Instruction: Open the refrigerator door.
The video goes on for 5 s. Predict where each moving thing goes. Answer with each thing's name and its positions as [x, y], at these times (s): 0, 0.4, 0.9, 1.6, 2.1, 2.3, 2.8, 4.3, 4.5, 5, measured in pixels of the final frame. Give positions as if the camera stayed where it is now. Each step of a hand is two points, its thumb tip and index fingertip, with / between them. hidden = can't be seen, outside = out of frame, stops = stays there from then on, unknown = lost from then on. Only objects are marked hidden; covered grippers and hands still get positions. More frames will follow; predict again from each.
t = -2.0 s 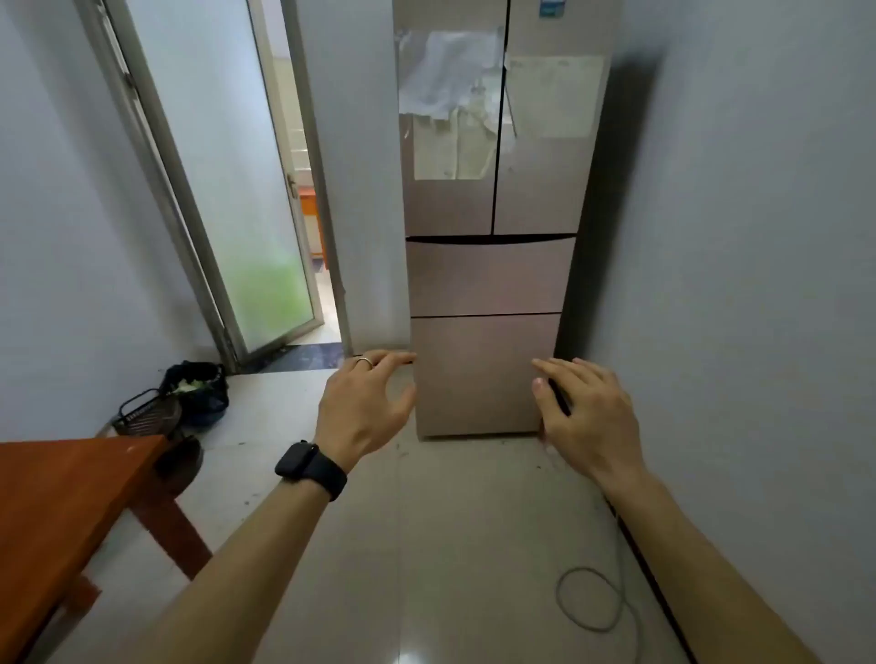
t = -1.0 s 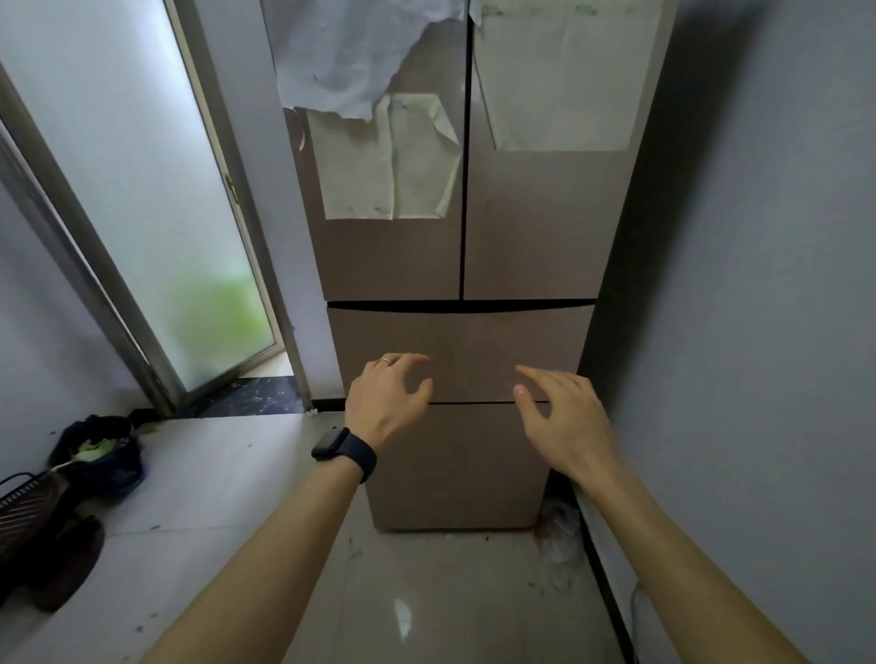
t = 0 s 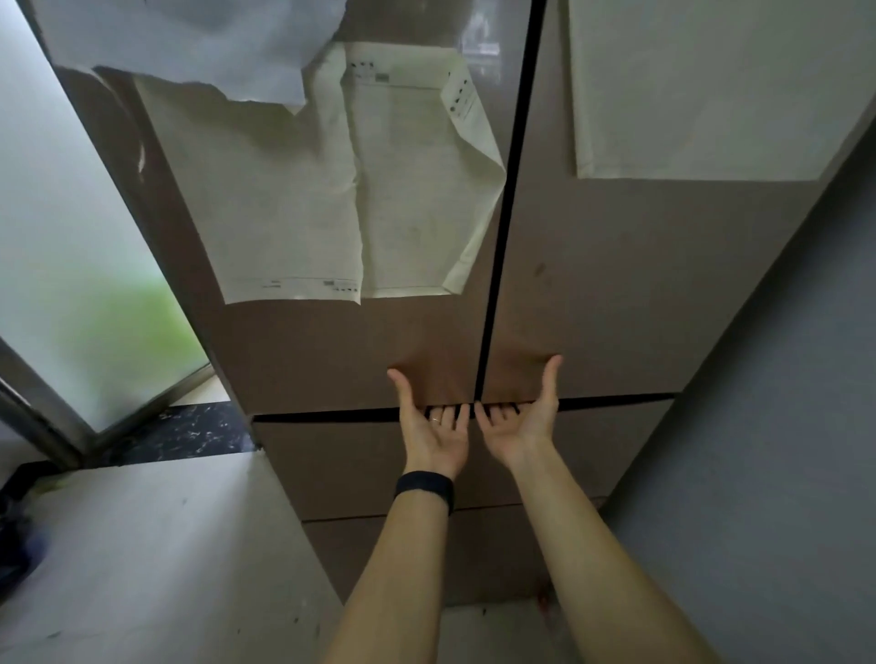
fridge door with torn white and cream papers: [328, 171] [340, 196] [317, 169] [282, 314] [254, 229] stops
fridge door with one flat cream paper: [657, 178] [659, 212] [758, 192] outside outside outside outside outside outside outside
left hand: [403, 365]/[429, 385] [425, 368]/[436, 388] [424, 390]/[435, 410] [303, 605]/[320, 572] [608, 568]/[583, 516] [665, 453]/[621, 378] [736, 467]/[719, 414] outside [844, 501]/[851, 449] [473, 588]/[441, 532]
right hand: [546, 352]/[510, 378] [544, 361]/[509, 378] [575, 394]/[534, 413] [742, 550]/[721, 516] [700, 605]/[835, 556] [655, 523]/[831, 476] [724, 539]/outside outside outside [561, 552]/[542, 498]

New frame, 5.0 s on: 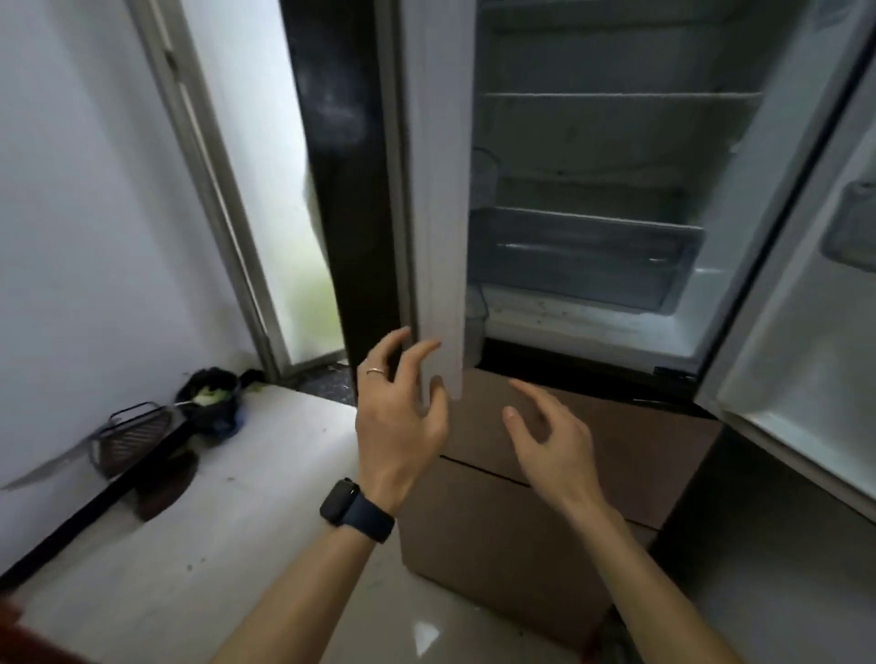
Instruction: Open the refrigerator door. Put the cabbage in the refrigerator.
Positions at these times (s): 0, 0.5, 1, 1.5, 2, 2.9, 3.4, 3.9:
fridge door with torn white and cream papers: [390, 171] [384, 97] [256, 113] [240, 116] [209, 122] [79, 218] hidden hidden
left hand: [439, 381]/[429, 337] [420, 320]/[356, 267] [308, 303]/[225, 247] [236, 283]/[199, 257] [217, 275]/[194, 249] outside unknown
right hand: [508, 409]/[509, 377] [431, 350]/[463, 301] [370, 369]/[375, 327] [327, 357]/[304, 321] [310, 355]/[276, 314] outside unknown

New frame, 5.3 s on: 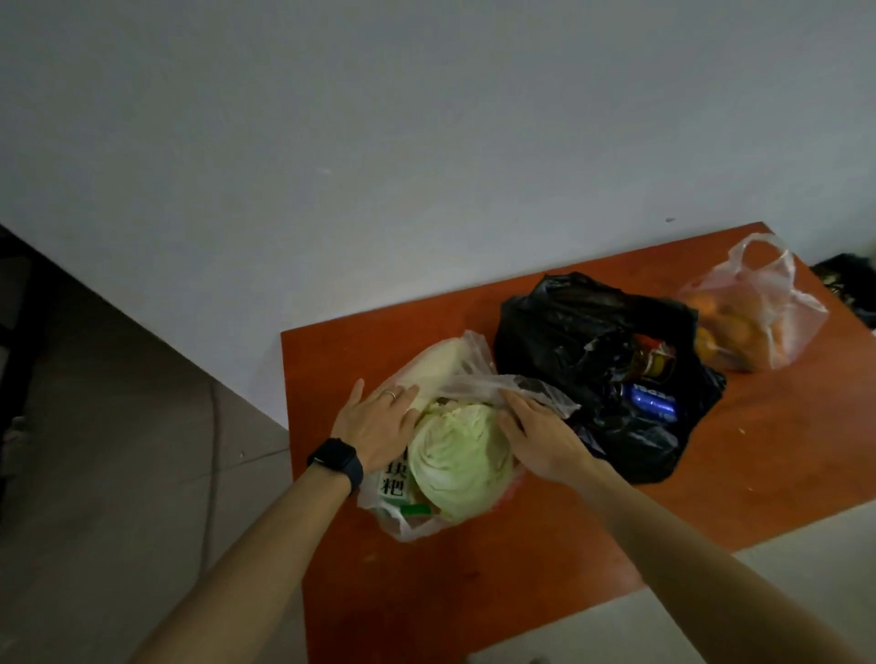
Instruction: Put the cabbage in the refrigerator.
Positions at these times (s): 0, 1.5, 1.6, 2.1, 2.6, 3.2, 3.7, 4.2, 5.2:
green cabbage: [460, 456] [470, 480] [474, 489] [504, 586] [509, 600] outside outside hidden hidden
clear plastic bag with red print: [452, 431] [445, 444] [448, 449] [459, 466] stops
left hand: [415, 405]/[416, 378] [489, 519]/[471, 463] [496, 548]/[480, 490] [509, 557]/[458, 533] [539, 593]/[475, 564] outside/[571, 624] outside unknown
right hand: [500, 410]/[504, 389] [511, 428]/[522, 403] [511, 431]/[523, 410] [538, 552]/[527, 524] [559, 601]/[562, 565] outside outside unknown

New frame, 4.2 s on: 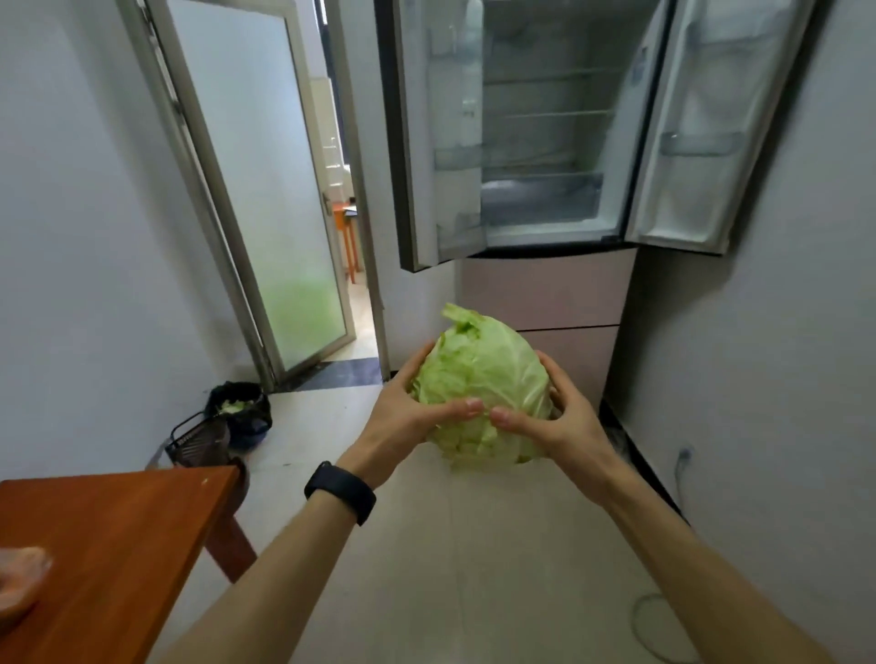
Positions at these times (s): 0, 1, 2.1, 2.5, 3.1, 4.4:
green cabbage: [482, 389] [551, 168] [518, 149] [500, 153] [501, 153] hidden
left hand: [479, 404]/[448, 337] [548, 174]/[531, 144] [521, 146]/[503, 133] [504, 154]/[486, 139] [508, 154]/[485, 140] [404, 346]/[382, 336]
right hand: [496, 418]/[518, 351] [555, 176]/[578, 148] [524, 151]/[523, 142] [504, 160]/[507, 143] [514, 160]/[513, 147] [433, 301]/[418, 301]

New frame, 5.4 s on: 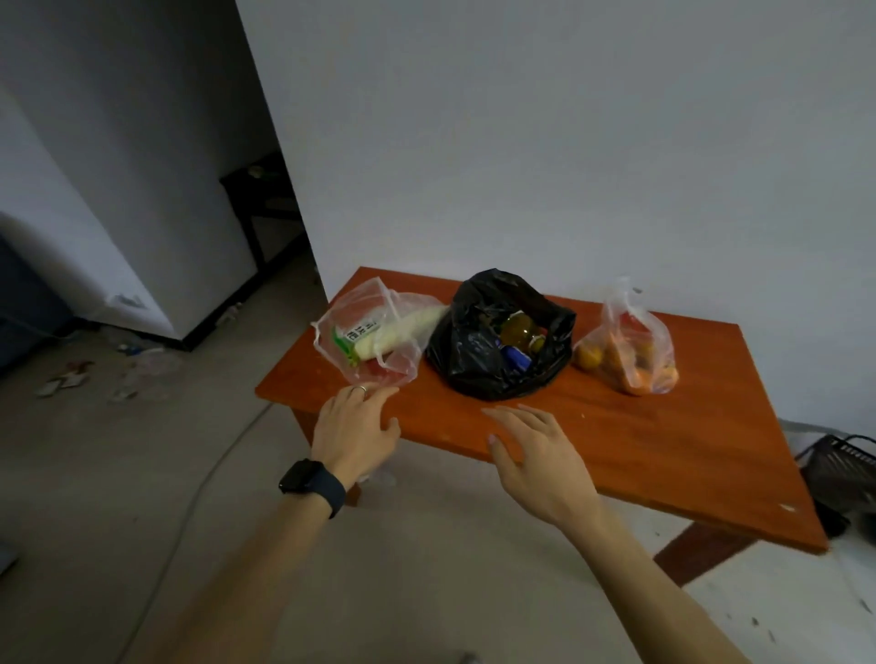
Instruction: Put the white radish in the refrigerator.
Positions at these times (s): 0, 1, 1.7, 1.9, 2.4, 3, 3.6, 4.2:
white radish: [401, 331] [401, 331] [393, 307] [394, 313] [414, 320] [559, 363] outside hidden
clear plastic bag with red print: [379, 335] [376, 327] [364, 315] [357, 303] [357, 294] [370, 280] hidden hidden
left hand: [396, 416]/[395, 381] [367, 350]/[371, 324] [380, 304]/[377, 310] [378, 287]/[376, 298] [404, 268]/[401, 294] [590, 337]/[581, 315] unknown
right hand: [491, 433]/[485, 404] [372, 343]/[372, 334] [385, 290]/[383, 309] [379, 288]/[392, 309] [390, 279]/[403, 299] [507, 376]/[582, 355] unknown

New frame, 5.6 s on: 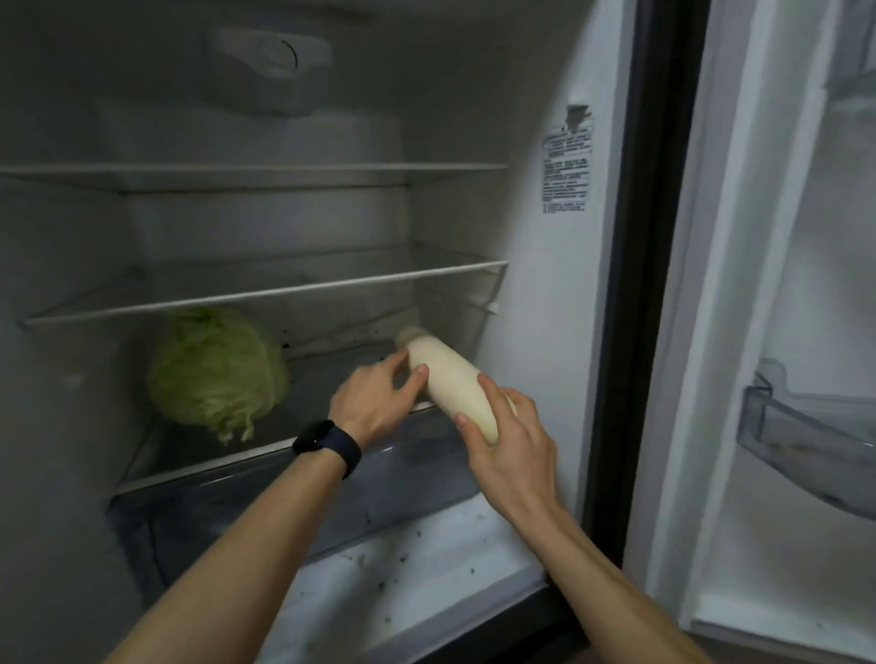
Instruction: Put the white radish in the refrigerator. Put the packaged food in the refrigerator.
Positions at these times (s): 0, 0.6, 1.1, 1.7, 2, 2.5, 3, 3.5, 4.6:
white radish: [453, 385] [430, 348] [430, 337] [455, 365] [455, 365] hidden hidden hidden hidden
left hand: [425, 363]/[408, 351] [415, 398]/[402, 381] [416, 397]/[403, 382] [399, 525]/[384, 475] outside unknown
right hand: [464, 417]/[483, 374] [434, 363]/[456, 343] [437, 356]/[453, 340] [501, 511]/[487, 471] outside unknown

